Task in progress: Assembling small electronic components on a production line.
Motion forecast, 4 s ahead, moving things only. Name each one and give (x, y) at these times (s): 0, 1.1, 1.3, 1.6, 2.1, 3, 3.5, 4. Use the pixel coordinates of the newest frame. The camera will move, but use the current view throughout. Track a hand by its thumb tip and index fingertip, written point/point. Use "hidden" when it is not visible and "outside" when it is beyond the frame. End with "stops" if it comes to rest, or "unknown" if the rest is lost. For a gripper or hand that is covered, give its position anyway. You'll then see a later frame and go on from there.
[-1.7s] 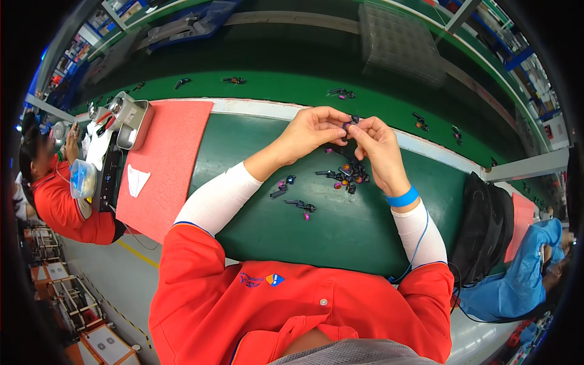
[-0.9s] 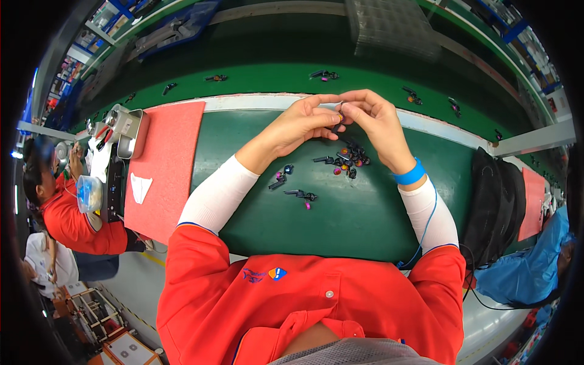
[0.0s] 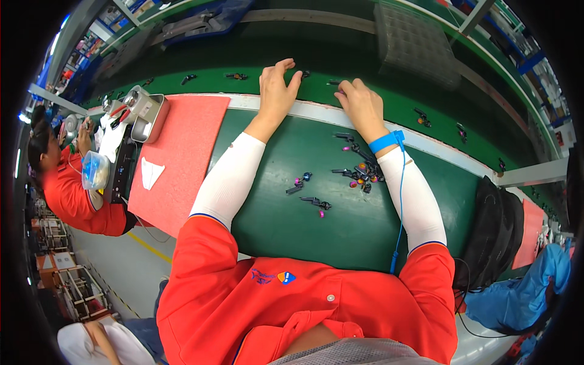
black earbud assembly: (338, 84) (363, 136) (358, 143) (355, 145) (359, 145) (354, 140) (363, 127) (365, 126)
left hand: (298, 73)/(294, 63) (360, 128)/(363, 131) (360, 130)/(361, 133) (358, 131)/(358, 137) (357, 133)/(358, 135) (359, 132)/(361, 126) (356, 124)/(366, 124) (359, 134)/(364, 125)
right hand: (341, 93)/(344, 90) (369, 127)/(373, 123) (367, 130)/(371, 125) (362, 134)/(366, 127) (368, 133)/(366, 133) (366, 135)/(367, 127) (373, 126)/(377, 121) (373, 127)/(381, 122)

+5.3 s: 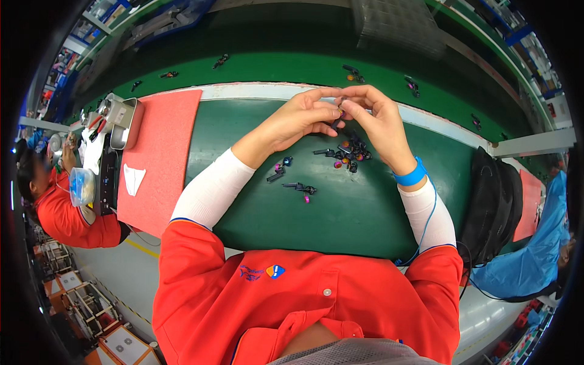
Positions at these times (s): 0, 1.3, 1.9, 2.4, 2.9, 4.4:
black earbud assembly: (339, 115) (252, 63) stops
black earbud assembly: (353, 74) (353, 74) (353, 74) (318, 69) (313, 97) (321, 101)

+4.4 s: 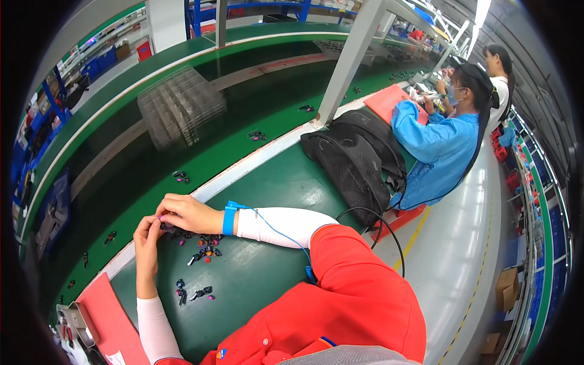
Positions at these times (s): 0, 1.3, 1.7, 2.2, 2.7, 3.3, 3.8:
black earbud assembly: (167, 226) (136, 248) (127, 244) (132, 241) (131, 245) (131, 244) (124, 234)
left hand: (157, 220)/(162, 222) (167, 218)/(166, 212) (169, 217)/(171, 208) (173, 218)/(172, 210) (171, 218)/(172, 209) (169, 218)/(169, 204) (152, 214)/(148, 207)
right hand: (165, 221)/(166, 216) (172, 216)/(170, 211) (173, 205)/(173, 201) (176, 205)/(176, 199) (172, 211)/(176, 210) (170, 211)/(167, 204) (172, 202)/(168, 194)

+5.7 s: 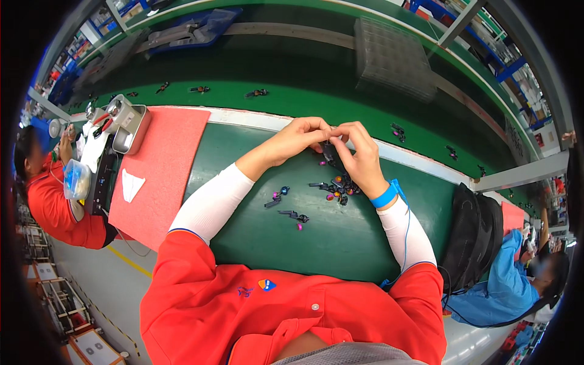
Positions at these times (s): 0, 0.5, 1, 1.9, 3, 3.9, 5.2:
black earbud assembly: (328, 149) (337, 148) (331, 148) (341, 133) (335, 134) (292, 90) (271, 93)
left hand: (330, 134)/(331, 140) (333, 136)/(330, 136) (330, 134)/(333, 136) (333, 138)/(338, 132) (331, 134)/(337, 125) (291, 99)/(288, 91) (302, 103)/(307, 95)
right hand: (335, 140)/(338, 132) (339, 139)/(340, 138) (341, 138)/(340, 132) (345, 131)/(351, 130) (341, 132)/(343, 126) (374, 123)/(378, 117) (358, 119)/(362, 118)

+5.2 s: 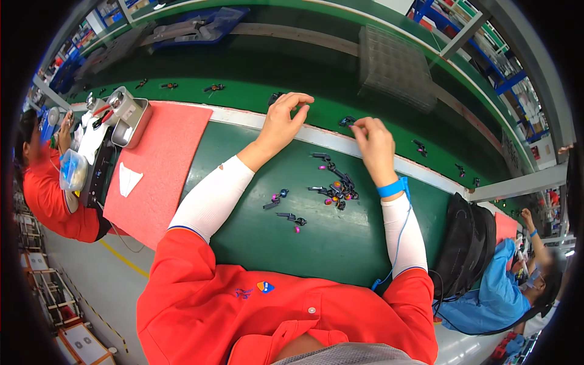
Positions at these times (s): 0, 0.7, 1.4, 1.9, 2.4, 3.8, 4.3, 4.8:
black earbud assembly: (347, 121) (328, 134) (327, 149) (326, 155) (333, 148) (346, 142) (344, 143) (338, 147)
left hand: (306, 108)/(311, 100) (319, 124)/(325, 119) (319, 132)/(324, 136) (325, 138)/(324, 146) (325, 135)/(326, 140) (338, 147)/(342, 142) (338, 147)/(342, 139) (336, 143)/(343, 136)
right hand: (359, 126)/(363, 125) (333, 134)/(332, 125) (334, 137)/(339, 136) (330, 147)/(335, 143) (333, 147)/(332, 147) (350, 141)/(356, 138) (347, 143)/(346, 145) (345, 144)/(347, 141)

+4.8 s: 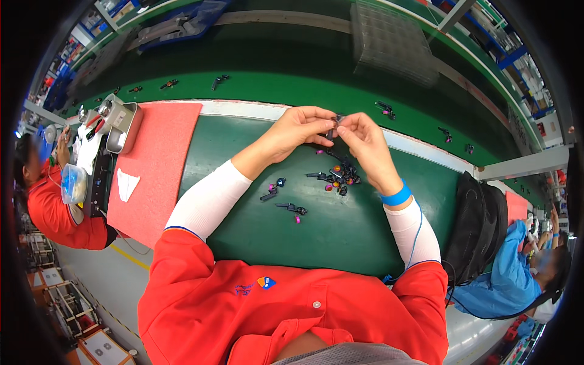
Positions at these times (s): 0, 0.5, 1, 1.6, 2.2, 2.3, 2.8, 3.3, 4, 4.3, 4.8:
black earbud assembly: (333, 129) (334, 138) (338, 139) (336, 132) (276, 79) stops
black earbud assembly: (385, 109) (385, 109) (385, 109) (385, 109) (358, 97) (360, 101) (336, 134) (334, 141) (301, 134) (306, 138) (298, 138)
left hand: (332, 124)/(339, 117) (336, 134)/(338, 122) (337, 134)/(338, 122) (334, 132)/(331, 122) (278, 80)/(277, 64) (283, 81)/(281, 64) (331, 116)/(339, 115) (336, 129)/(338, 132) (323, 124)/(325, 125) (325, 127)/(325, 126) (317, 127)/(323, 132)
right hand: (341, 125)/(343, 121) (337, 125)/(335, 120) (339, 125)/(338, 118) (337, 124)/(336, 118) (359, 107)/(367, 104) (363, 107)/(370, 105) (343, 127)/(346, 119) (345, 131)/(349, 125) (329, 129)/(334, 127) (326, 132)/(329, 132) (328, 139)/(326, 127)

